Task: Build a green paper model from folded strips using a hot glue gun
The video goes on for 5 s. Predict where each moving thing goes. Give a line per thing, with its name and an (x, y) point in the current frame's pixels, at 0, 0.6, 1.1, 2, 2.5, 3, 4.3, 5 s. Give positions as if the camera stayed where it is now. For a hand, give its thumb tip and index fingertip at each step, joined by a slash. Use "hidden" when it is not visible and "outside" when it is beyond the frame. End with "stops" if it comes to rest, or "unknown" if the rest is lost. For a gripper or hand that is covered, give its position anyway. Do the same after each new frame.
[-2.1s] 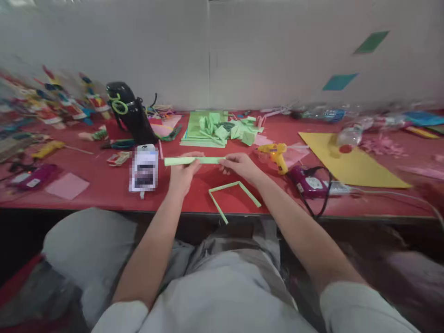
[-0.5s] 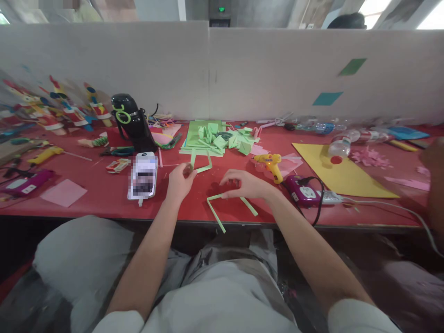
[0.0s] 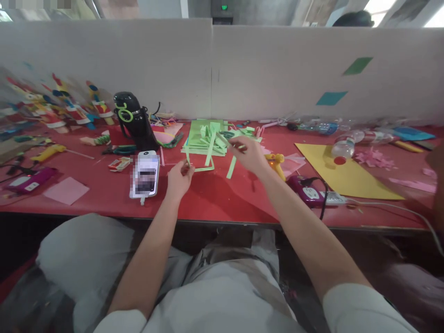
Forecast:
folded green paper strip: (203, 169) (204, 170) (207, 171) (189, 167) stops
folded green paper strip: (228, 143) (206, 143) (203, 162) (184, 156) stops
folded green paper square: hidden hidden hidden (235, 141) (235, 141) (235, 141) (226, 143) (218, 173)
folded green paper square: hidden hidden hidden hidden hidden hidden (225, 145) (217, 172)
left hand: (194, 167)/(192, 162) (194, 168)/(193, 164) (190, 167)/(189, 161) (186, 170)/(166, 154) (187, 171)/(164, 142) (200, 174)/(210, 172) (204, 176)/(211, 174) (218, 182)/(217, 165)
right hand: (229, 146)/(226, 144) (213, 141)/(207, 141) (213, 156)/(212, 149) (202, 153)/(202, 147) unknown

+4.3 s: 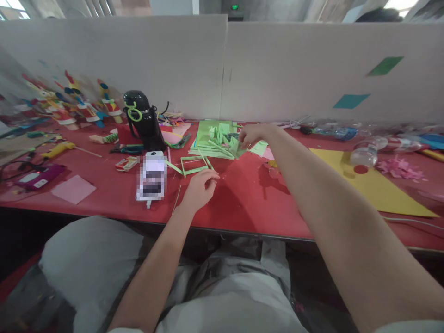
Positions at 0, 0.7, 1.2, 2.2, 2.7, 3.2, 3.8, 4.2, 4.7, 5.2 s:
yellow hot glue gun: (272, 166) (272, 166) (272, 166) (285, 167) (262, 172) (252, 180) stops
folded green paper square: (237, 146) (229, 179) (223, 175) (221, 181) stops
folded green paper square: (241, 150) (243, 186) (244, 183) (245, 192) stops
left hand: (213, 181)/(220, 179) (228, 188)/(227, 169) (222, 183)/(224, 166) (220, 183)/(218, 177) (221, 185)/(220, 171) (224, 186)/(221, 171) (226, 187)/(221, 171) (228, 189)/(221, 172) (229, 190)/(222, 173) (229, 193)/(223, 175)
right hand: (239, 151)/(240, 148) (236, 185)/(228, 175) (247, 182)/(236, 168) (281, 178)/(287, 174) (254, 183)/(257, 185) (244, 189)/(248, 195) (244, 190)/(249, 197) (243, 190)/(251, 197) stops

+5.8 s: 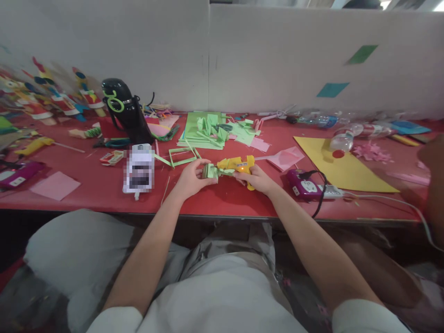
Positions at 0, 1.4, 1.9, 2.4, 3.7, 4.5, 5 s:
yellow hot glue gun: (238, 166) (259, 154) stops
folded green paper square: (227, 173) (227, 173) (227, 173) (225, 164) (217, 168) stops
right hand: (232, 173)/(242, 181) (254, 165)/(261, 158) (248, 171)/(249, 165) (225, 172)/(223, 159) (219, 181)/(216, 161) (218, 181)/(215, 164) (215, 180)/(212, 164)

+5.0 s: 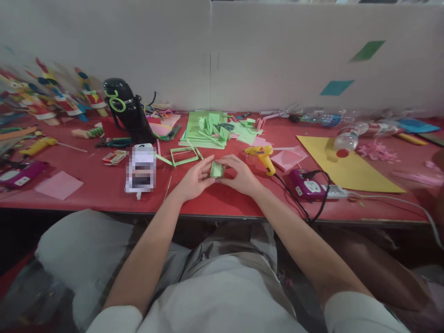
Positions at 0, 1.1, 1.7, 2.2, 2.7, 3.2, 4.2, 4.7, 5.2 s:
yellow hot glue gun: (262, 154) (262, 154) (262, 154) (262, 154) (262, 154) (262, 154) (260, 153) (243, 163) (234, 168)
folded green paper square: (215, 170) (217, 174) (215, 171) (216, 172) (208, 171) (208, 172) (207, 173) (209, 174) (210, 176)
folded green paper square: hidden hidden hidden hidden hidden (225, 132) (229, 163) stops
left hand: (219, 179)/(216, 156) (218, 174)/(216, 162) (215, 171)/(213, 167) (217, 171)/(215, 172) (208, 168)/(205, 163) (206, 168)/(207, 167) (207, 172)/(204, 163) (209, 174)/(203, 162) (211, 176)/(204, 162)
right hand: (216, 179)/(214, 163) (217, 172)/(217, 169) (216, 173)/(218, 171) (218, 172)/(219, 174) (220, 144)/(217, 142) (228, 137)/(223, 139) (255, 163)/(261, 160) (238, 172)/(236, 171) (231, 177)/(225, 171)

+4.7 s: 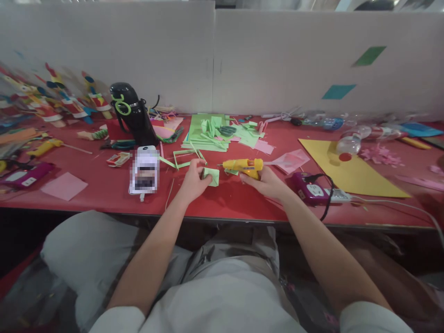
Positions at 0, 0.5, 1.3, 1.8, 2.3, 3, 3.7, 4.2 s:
yellow hot glue gun: (246, 166) (236, 171) (243, 173) (266, 152) (268, 155) stops
folded green paper square: (231, 171) (231, 171) (231, 171) (231, 171) (231, 171) (224, 165) (220, 166) (213, 173)
right hand: (240, 175)/(238, 174) (233, 180)/(227, 174) (240, 180)/(239, 181) (259, 161)/(264, 160) (265, 167)/(275, 163) (236, 165)/(234, 165) (225, 167)/(221, 167) (221, 176)/(211, 174)

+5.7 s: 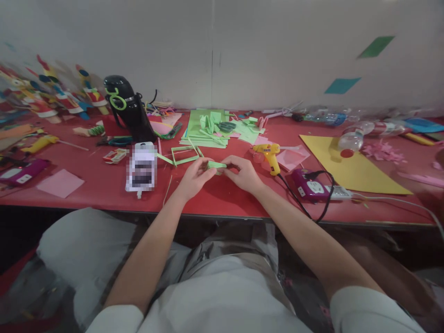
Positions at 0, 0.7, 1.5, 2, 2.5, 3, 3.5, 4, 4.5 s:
folded green paper square: (215, 169) (216, 174) (216, 177) (216, 181) (218, 180) (213, 173) (215, 173) (207, 172) (208, 174)
folded green paper square: hidden hidden hidden hidden hidden (223, 125) (223, 128) (231, 165) (235, 163)
left hand: (216, 169)/(215, 165) (217, 170)/(212, 169) (217, 171)/(212, 171) (215, 172)/(213, 175) (218, 172)/(218, 171) (209, 166)/(211, 168) (213, 169)/(215, 166) (207, 170)/(207, 163) (208, 172)/(200, 161)
right hand: (220, 169)/(219, 170) (218, 174)/(219, 171) (217, 175)/(220, 175) (218, 176)/(220, 178) (219, 173)/(221, 177) (219, 133)/(216, 132) (220, 128)/(218, 126) (238, 171)/(230, 165) (269, 167)/(276, 168)

